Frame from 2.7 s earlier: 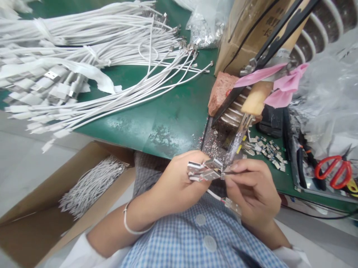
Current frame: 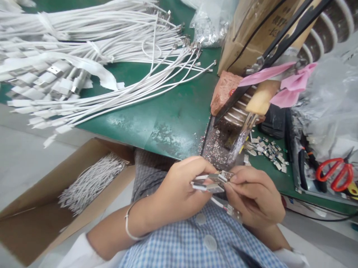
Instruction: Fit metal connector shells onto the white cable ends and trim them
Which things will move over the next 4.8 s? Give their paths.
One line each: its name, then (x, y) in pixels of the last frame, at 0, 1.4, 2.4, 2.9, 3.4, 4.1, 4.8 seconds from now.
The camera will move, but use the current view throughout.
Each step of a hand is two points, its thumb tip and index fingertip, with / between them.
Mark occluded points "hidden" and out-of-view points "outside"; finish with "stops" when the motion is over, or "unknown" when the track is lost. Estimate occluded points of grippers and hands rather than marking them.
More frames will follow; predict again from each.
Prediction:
small bunch of white USB cables: (210, 185) (203, 203) (208, 175) (210, 178) (215, 176) (215, 165) (215, 166)
left hand: (214, 178)/(215, 185) (208, 205)/(213, 207) (211, 176)/(212, 184) (211, 178)/(215, 184) (210, 178)/(209, 188) (209, 173)/(203, 181) (210, 173)/(199, 180)
right hand: (228, 183)/(231, 196) (223, 200)/(224, 205) (232, 184)/(235, 189) (232, 180)/(235, 188) (230, 178)/(232, 186) (233, 177)/(236, 187) (229, 177)/(233, 188)

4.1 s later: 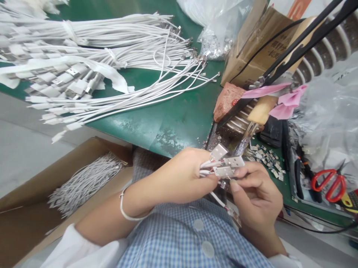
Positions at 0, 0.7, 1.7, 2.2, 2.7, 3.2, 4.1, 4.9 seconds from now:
small bunch of white USB cables: (217, 168) (217, 169) (206, 204) (207, 203) (206, 200) (204, 202) (210, 184) (210, 184)
left hand: (211, 176)/(205, 182) (211, 175)/(202, 181) (203, 208)/(205, 213) (217, 196)/(212, 203) (213, 188)/(212, 196) (214, 194)/(219, 197) (220, 175)/(216, 178) (222, 176)/(219, 180)
right hand: (233, 181)/(236, 191) (230, 181)/(233, 191) (239, 208)/(238, 199) (234, 199)/(232, 204) (228, 197)/(226, 194) (225, 193)/(227, 198) (234, 185)/(236, 188) (233, 184)/(235, 188)

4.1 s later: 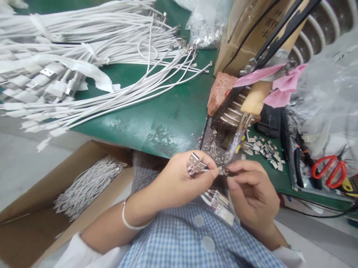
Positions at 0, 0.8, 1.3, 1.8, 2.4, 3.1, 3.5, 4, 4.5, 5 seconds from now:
small bunch of white USB cables: (206, 182) (206, 182) (205, 182) (205, 182) (204, 184) (207, 207) (211, 210) (209, 210) (207, 205) (207, 205)
left hand: (216, 172)/(212, 175) (217, 173)/(215, 177) (217, 174)/(213, 178) (217, 173)/(214, 178) (216, 177)/(213, 182) (219, 202)/(206, 202) (222, 209)/(211, 205) (222, 196)/(220, 205) (221, 188)/(218, 198) (219, 187)/(215, 195)
right hand: (231, 181)/(232, 185) (230, 180)/(231, 185) (229, 180)/(230, 184) (229, 179)/(228, 182) (229, 184)/(229, 187) (236, 204)/(234, 204) (228, 195)/(231, 202) (234, 192)/(236, 203) (232, 187)/(232, 197) (227, 191)/(220, 186)

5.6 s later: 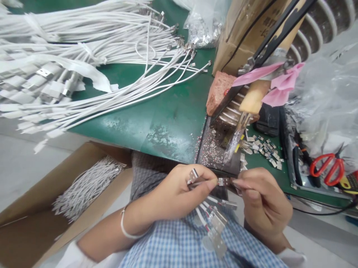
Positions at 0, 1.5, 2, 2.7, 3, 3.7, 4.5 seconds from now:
small bunch of white USB cables: (205, 201) (209, 190) (209, 190) (207, 193) stops
left hand: (214, 184)/(214, 190) (218, 171)/(214, 181) (216, 171)/(213, 182) (214, 174)/(212, 183) (213, 172)/(213, 182) stops
right hand: (246, 189)/(236, 183) (228, 180)/(233, 185) (226, 182)/(231, 186) (226, 182)/(229, 186) (225, 176)/(229, 181) (226, 179)/(230, 184) (225, 182)/(228, 186)

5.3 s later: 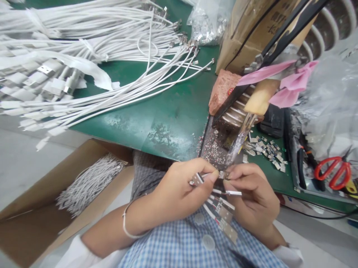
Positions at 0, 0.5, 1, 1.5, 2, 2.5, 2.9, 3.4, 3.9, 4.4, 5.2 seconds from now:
small bunch of white USB cables: (213, 197) (211, 197) (212, 200) (211, 211) (212, 210) (214, 199) (218, 191) (219, 193) (219, 194) (218, 198) (199, 203)
left hand: (214, 175)/(215, 183) (213, 176)/(213, 184) (214, 180)/(209, 189) (211, 205)/(209, 208) (215, 200)/(213, 205) (212, 186)/(212, 193) (216, 177)/(213, 181) (219, 178)/(212, 182) (215, 178)/(212, 182) (215, 183)/(211, 187) (196, 189)/(193, 193)
right hand: (226, 184)/(229, 189) (228, 186)/(231, 191) (235, 195)/(237, 200) (224, 210)/(220, 199) (232, 195)/(229, 195) (241, 186)/(235, 183) (232, 177)/(233, 183) (234, 179)/(235, 184) (233, 180)/(234, 185) (232, 186)/(231, 190) (222, 202)/(219, 206)

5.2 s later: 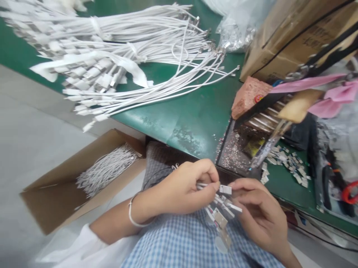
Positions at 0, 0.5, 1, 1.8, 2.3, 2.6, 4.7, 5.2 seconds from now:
small bunch of white USB cables: (215, 199) (91, 169) (91, 176) hidden hidden hidden hidden hidden
white cloth strip: (109, 57) (109, 57) (109, 57) (109, 57) (109, 57) (105, 81) (87, 116) hidden
large bundle of white USB cables: (131, 52) (131, 52) (131, 52) (131, 52) (136, 54) (138, 39) (116, 48) (116, 48)
left hand: (216, 185)/(213, 188) (74, 146)/(79, 161) (81, 153)/(84, 161) (154, 99)/(156, 95) (139, 45)/(139, 58) (135, 30)/(127, 29) unknown
right hand: (239, 203)/(237, 205) (220, 204)/(218, 209) (215, 204)/(214, 208) (214, 201)/(214, 209) (212, 198)/(213, 205) (211, 199)/(211, 205) unknown

